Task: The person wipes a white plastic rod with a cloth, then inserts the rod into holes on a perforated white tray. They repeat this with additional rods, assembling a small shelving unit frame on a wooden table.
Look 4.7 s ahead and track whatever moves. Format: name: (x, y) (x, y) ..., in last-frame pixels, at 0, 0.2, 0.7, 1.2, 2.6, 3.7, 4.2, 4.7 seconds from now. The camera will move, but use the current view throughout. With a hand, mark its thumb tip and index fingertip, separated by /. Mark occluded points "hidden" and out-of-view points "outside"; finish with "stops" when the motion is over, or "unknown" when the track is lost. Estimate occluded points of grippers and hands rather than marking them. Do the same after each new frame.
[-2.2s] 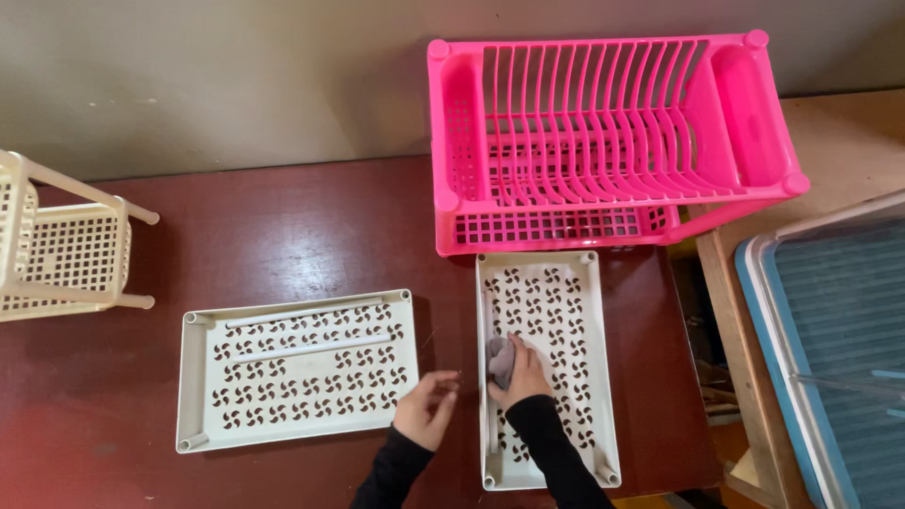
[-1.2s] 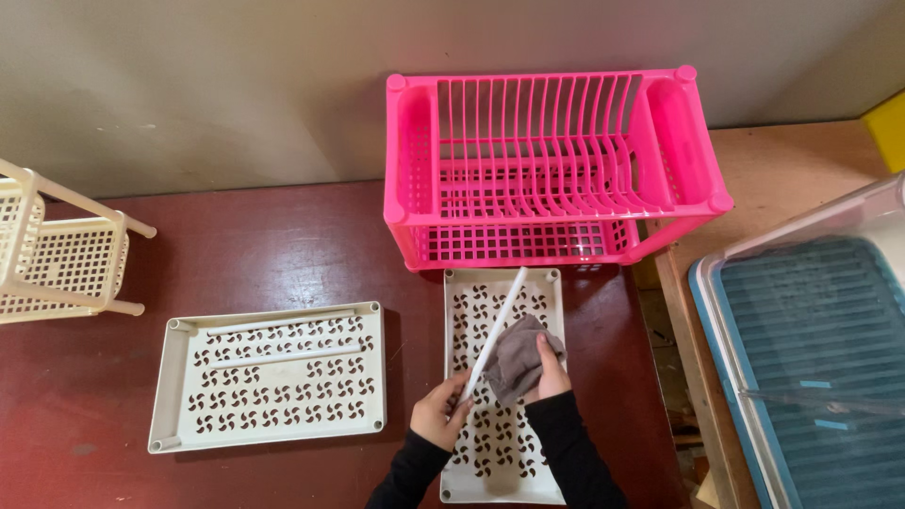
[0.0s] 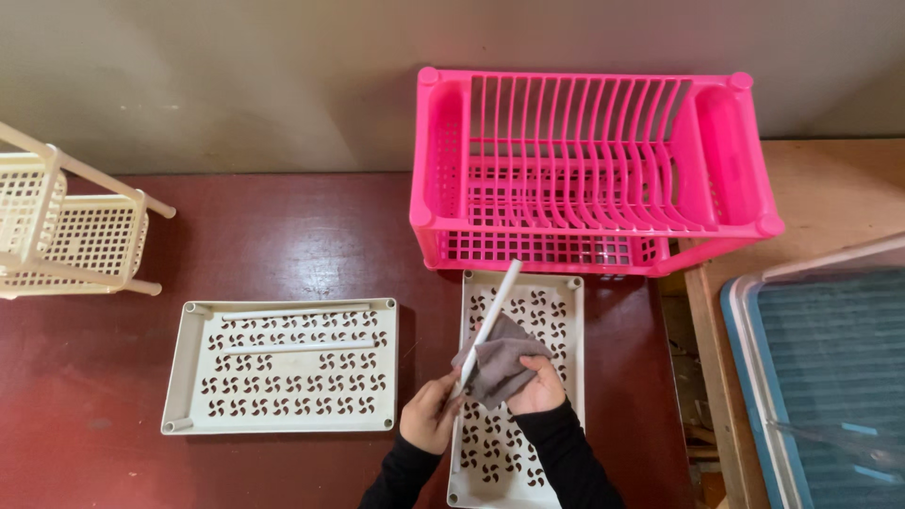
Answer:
gray cloth: (501, 362) (489, 364) (445, 355) (447, 340) (389, 353) (368, 364) (384, 362) (402, 357)
white plastic rod: (485, 329) (475, 326) (457, 332) (432, 352) (371, 362) (390, 350) (395, 356) (391, 358)
left hand: (459, 397)/(457, 370) (448, 394)/(447, 367) (420, 394)/(422, 367) (384, 411)/(391, 386) (322, 400)/(324, 389) (336, 388)/(340, 390) (341, 389)/(341, 389) (329, 387)/(337, 375)
right hand: (526, 359)/(505, 335) (508, 367)/(473, 339) (460, 334)/(444, 325) (449, 325)/(452, 318) (382, 342)/(390, 332) (365, 356)/(382, 335) (384, 354)/(404, 337) (402, 349)/(415, 338)

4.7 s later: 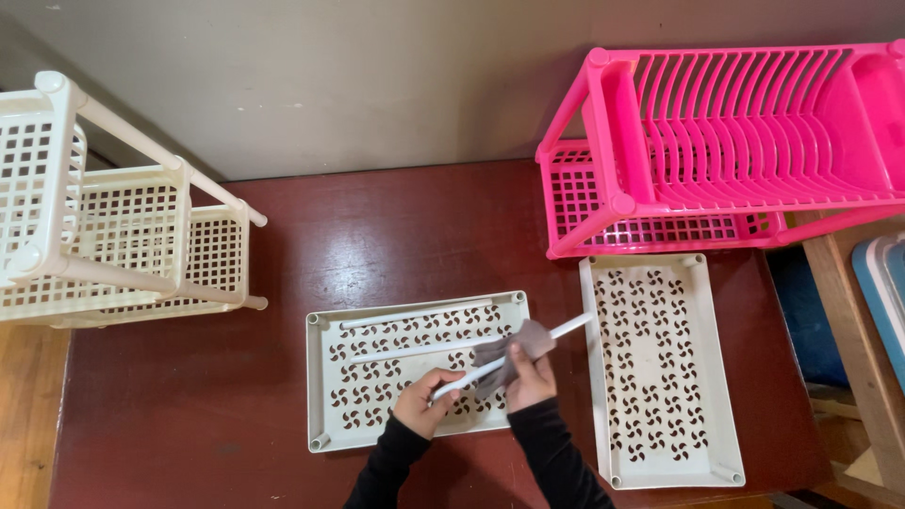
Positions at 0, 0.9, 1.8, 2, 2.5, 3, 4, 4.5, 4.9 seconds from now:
gray cloth: (513, 353) (530, 347) (535, 354) (522, 363) (533, 363) (543, 355) (557, 344) (535, 348) (516, 353)
white plastic rod: (511, 356) (489, 367) (501, 377) (504, 376) (510, 378) (505, 379) (486, 375) (498, 373) (496, 368)
left hand: (458, 392)/(461, 379) (431, 399)/(435, 388) (448, 419)/(451, 402) (452, 416)/(455, 400) (456, 412)/(463, 401) (452, 415)/(458, 400) (426, 409)/(429, 398) (432, 403)/(446, 397) (439, 410)/(445, 396)
right hand: (519, 346)/(519, 334) (535, 339)/(534, 326) (544, 347)/(546, 334) (523, 358)/(527, 342) (530, 357)/(523, 349) (545, 348)/(539, 338) (557, 332)/(554, 323) (539, 337)/(533, 325) (521, 342)/(523, 326)

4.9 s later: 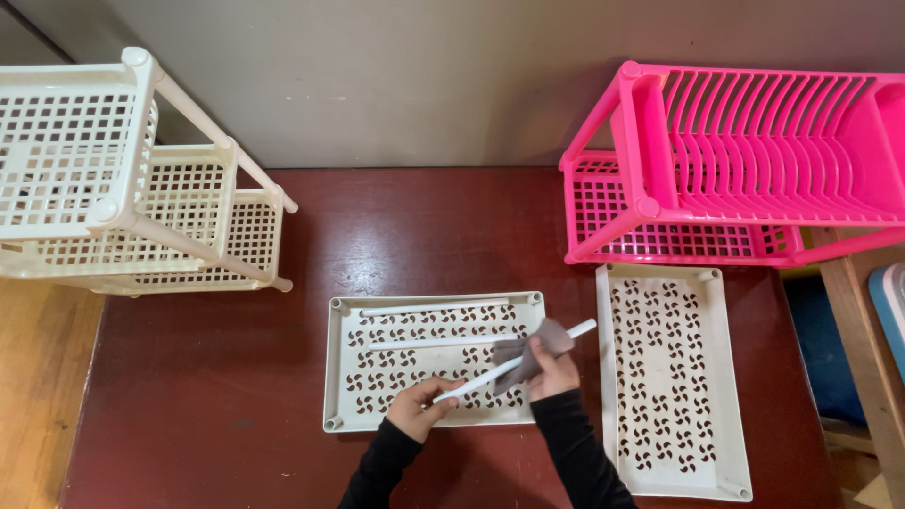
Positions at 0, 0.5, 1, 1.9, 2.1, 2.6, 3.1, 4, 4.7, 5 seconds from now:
gray cloth: (532, 352) (536, 354) (537, 352) (485, 371) (536, 343) (536, 343) (526, 352) (486, 371) (554, 345) (485, 374)
left hand: (454, 401)/(460, 388) (451, 405)/(456, 388) (450, 405)/(456, 390) (462, 405)/(456, 398) (444, 402)/(441, 395) (443, 400)/(441, 393) (441, 399)/(439, 393) (456, 400)/(444, 396) (441, 406)/(431, 400) (459, 407)/(450, 402)
right hand: (537, 340)/(539, 327) (542, 342)/(540, 332) (542, 339)/(532, 335) (490, 360)/(492, 347) (542, 330)/(540, 322) (539, 330)/(540, 322) (530, 340)/(532, 331) (487, 363)/(494, 346) (556, 332)/(552, 327) (492, 359)/(497, 350)

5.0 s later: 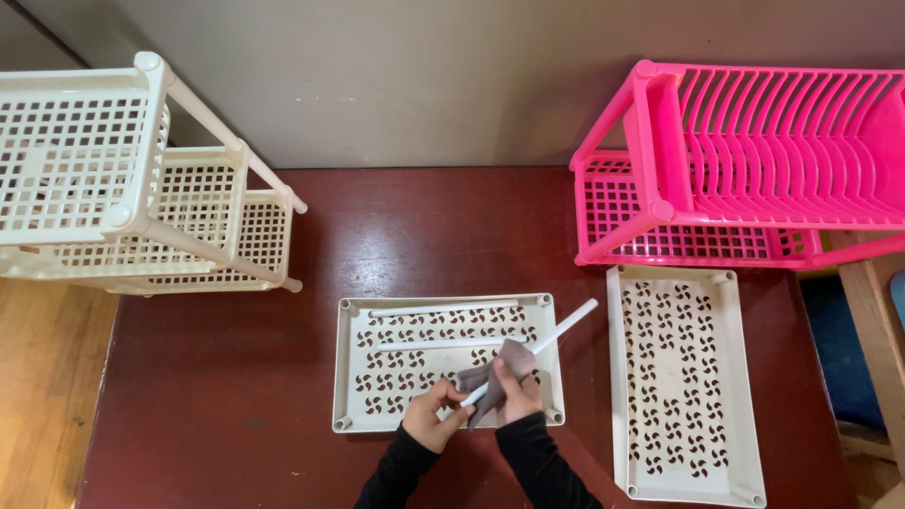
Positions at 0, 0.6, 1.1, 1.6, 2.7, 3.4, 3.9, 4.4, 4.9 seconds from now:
gray cloth: (495, 376) (530, 360) (535, 358) (585, 344) (616, 341) (648, 347) (644, 340) (629, 337) (617, 345)
white plastic rod: (523, 356) (527, 365) (520, 367) (526, 371) (559, 369) (588, 372) (590, 365) (579, 361) (578, 363)
left hand: (469, 410)/(460, 405) (464, 408)/(455, 405) (458, 408)/(450, 403) (453, 405)/(447, 403) (480, 402)/(479, 405) (518, 400)/(510, 401) (516, 392)/(513, 395) (507, 395)/(500, 396) (506, 400)/(499, 397)
right hand: (502, 362)/(506, 352) (537, 342)/(538, 344) (539, 344)/(537, 337) (596, 323)/(595, 316) (625, 323)/(625, 315) (679, 331)/(647, 324) (666, 320)/(650, 319) (642, 323)/(630, 323) (632, 329)/(622, 327)

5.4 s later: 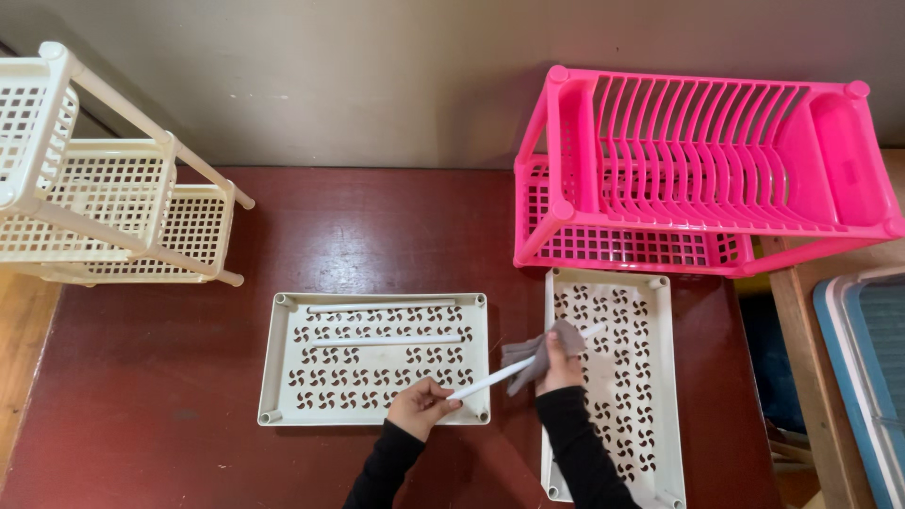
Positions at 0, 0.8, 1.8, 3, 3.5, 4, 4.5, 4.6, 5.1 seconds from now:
gray cloth: (543, 353) (530, 357) (547, 348) (517, 364) (534, 355) (518, 360) (487, 381) (485, 385) (467, 400)
white plastic rod: (523, 365) (517, 365) (512, 363) (522, 362) (522, 364) (528, 356) (514, 319) (512, 322) (422, 341)
left hand: (455, 403)/(447, 402) (449, 404)/(442, 402) (438, 399)/(430, 397) (449, 399)/(442, 397) (449, 404)/(441, 402) (458, 404)/(448, 404) (450, 379)/(447, 363) (452, 367)/(455, 349) (439, 361)/(451, 364)
right hand: (555, 333)/(549, 332) (540, 343)/(540, 339) (551, 331)/(549, 325) (518, 352)/(530, 336) (534, 339)/(535, 330) (522, 342)/(525, 333) (490, 358)/(485, 352) (487, 364)/(480, 361) (461, 386)/(453, 389)

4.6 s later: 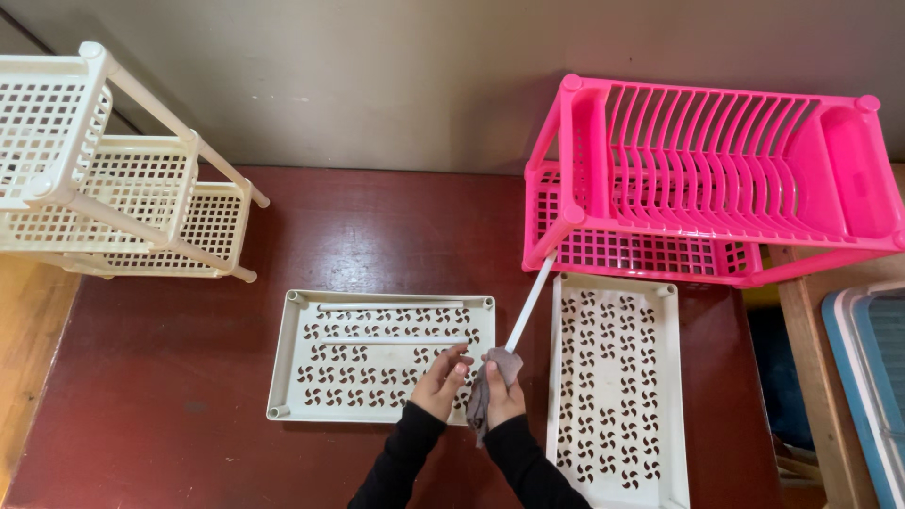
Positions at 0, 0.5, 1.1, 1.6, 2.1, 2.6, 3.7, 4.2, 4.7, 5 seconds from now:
gray cloth: (492, 386) (474, 401) (467, 390) (450, 369) (470, 359) (497, 358) (578, 389) (601, 390) (593, 398) (581, 391)
white plastic rod: (520, 325) (431, 341) (414, 345) (435, 342) (433, 389) (396, 383) (374, 372) stops
white plastic rod: hidden hidden hidden hidden hidden hidden (563, 386) (588, 382) (592, 376) (590, 370)
left hand: (461, 367)/(464, 349) (448, 361)/(459, 364) (440, 372)/(445, 356) (422, 389)/(424, 367) (388, 434)/(398, 407) (351, 399)/(364, 380) (521, 425)/(532, 400) (548, 433)/(550, 408) (558, 438)/(558, 408) (562, 435)/(558, 409)
right hand: (495, 365)/(488, 363) (468, 386)/(460, 389) (462, 377)/(460, 378) (469, 345)/(447, 341) (494, 321)/(476, 334) (482, 349)/(506, 341) (562, 398)/(594, 374) (586, 387)/(595, 369) (611, 368)/(588, 362) (615, 374)/(576, 364)

